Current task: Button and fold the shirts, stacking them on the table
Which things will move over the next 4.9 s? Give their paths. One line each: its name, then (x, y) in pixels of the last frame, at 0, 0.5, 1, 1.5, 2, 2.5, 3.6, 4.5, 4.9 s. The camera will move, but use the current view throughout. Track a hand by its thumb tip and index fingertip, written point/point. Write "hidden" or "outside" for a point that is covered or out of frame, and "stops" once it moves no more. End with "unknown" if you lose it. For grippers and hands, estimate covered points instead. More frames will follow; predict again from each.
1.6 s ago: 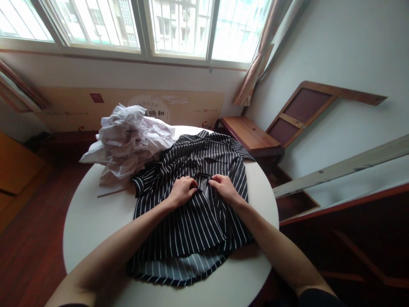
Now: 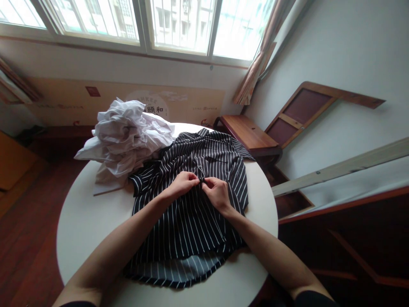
black shirt with white stripes: (193, 205) (193, 205) (193, 205) (193, 205) (193, 205) (192, 206) (194, 198) (192, 194) (192, 189)
left hand: (200, 182)/(199, 185) (198, 181)/(199, 185) (200, 181)/(199, 184) (202, 179)/(201, 185) (202, 179)/(200, 184) (199, 179)/(198, 179) (186, 231)/(184, 236) (196, 179)/(195, 165) (197, 182)/(198, 177)
right hand: (203, 183)/(201, 181) (202, 185)/(199, 179) (204, 182)/(201, 180) (203, 183)/(202, 186) (202, 181)/(204, 182) (204, 179)/(204, 181) (227, 230)/(230, 233) (203, 171)/(203, 162) (205, 171)/(206, 170)

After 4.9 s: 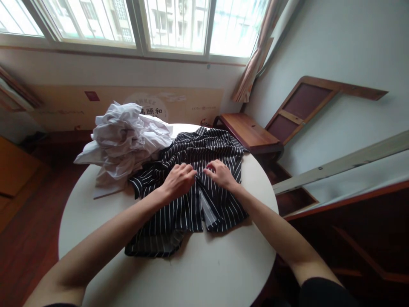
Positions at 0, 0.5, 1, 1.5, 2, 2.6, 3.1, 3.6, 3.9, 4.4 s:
black shirt with white stripes: (191, 189) (192, 183) (192, 181) stops
left hand: (196, 182)/(197, 177) (198, 197)/(197, 196) (196, 190)/(194, 194) (196, 189)/(195, 193) (194, 190)/(195, 195) (197, 188)/(196, 193) (196, 184)/(197, 191) stops
right hand: (204, 171)/(205, 169) (206, 192)/(206, 194) (201, 191)/(199, 191) (200, 190)/(198, 189) (199, 191)/(196, 189) (199, 189)/(198, 189) (198, 189)/(196, 191) (198, 187)/(197, 190) (200, 189)/(198, 191) (200, 189)/(198, 194)

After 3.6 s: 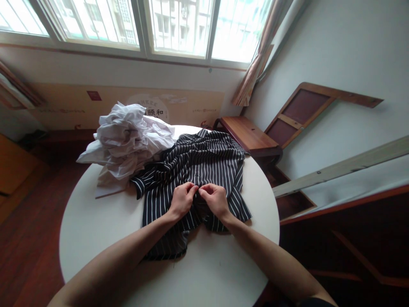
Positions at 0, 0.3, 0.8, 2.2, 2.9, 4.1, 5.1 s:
black shirt with white stripes: (194, 181) (194, 180) (195, 181) (199, 203) (199, 203) (196, 199) (195, 200)
left hand: (197, 186)/(198, 192) (199, 187)/(199, 191) (198, 185)/(199, 194) (191, 228)/(197, 221) (190, 179)/(187, 170) (173, 146)/(181, 139) (144, 167)/(133, 166)
right hand: (200, 189)/(199, 192) (202, 190)/(200, 193) (203, 190)/(200, 195) (221, 232)/(209, 225) (215, 184)/(210, 175) (212, 148)/(212, 146) (205, 196)/(200, 178)

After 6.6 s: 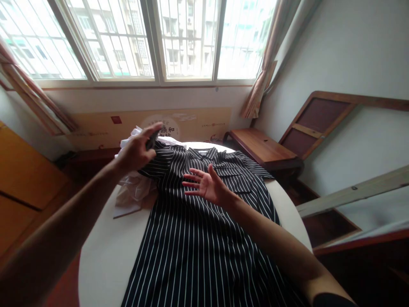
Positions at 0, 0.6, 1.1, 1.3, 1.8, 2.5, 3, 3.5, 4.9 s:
black shirt with white stripes: (206, 223) (210, 219) (209, 215) (210, 216) (209, 217) (211, 219) (210, 220) (211, 222) hidden
left hand: (159, 153)/(165, 132) (172, 166)/(183, 166) (173, 146)/(173, 146) (177, 142)/(176, 140) (187, 163)/(184, 157) (178, 172)/(178, 167) (178, 176)/(178, 179) (161, 178)/(168, 172) (212, 210)/(214, 192)
right hand: (208, 165)/(188, 170) (194, 186)/(188, 173) (203, 189)/(200, 171) (204, 183)/(203, 172) (199, 198)/(197, 188) (211, 199)/(207, 189) (209, 201)/(205, 202) (207, 208)/(202, 210) unknown

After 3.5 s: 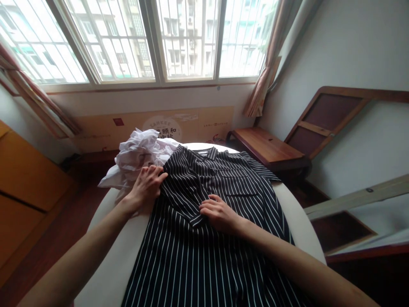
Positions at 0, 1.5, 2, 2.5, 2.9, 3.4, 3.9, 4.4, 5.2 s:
left hand: (160, 183)/(167, 176) (213, 217)/(215, 196) (213, 217)/(215, 197) (221, 203)/(218, 185) (226, 190)/(224, 186) (234, 221)/(233, 201) (238, 219)/(236, 197) (212, 179)/(206, 168) (211, 189)/(207, 175)

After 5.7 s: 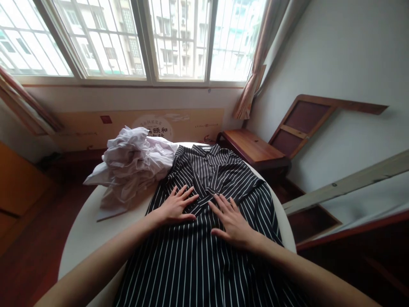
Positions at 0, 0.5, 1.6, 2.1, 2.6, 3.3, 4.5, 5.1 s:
black shirt with white stripes: (206, 222) (206, 222) (211, 218) (227, 222) (219, 216) stops
left hand: (195, 220)/(199, 197) (190, 226)/(193, 203) (178, 155)/(175, 157) (202, 159)/(201, 160) (206, 170)/(203, 157) (200, 175)/(195, 164) (195, 164)/(190, 155) (201, 193)/(194, 175)
right hand: (211, 234)/(208, 205) (213, 279)/(203, 235) (137, 291)/(135, 287) unknown

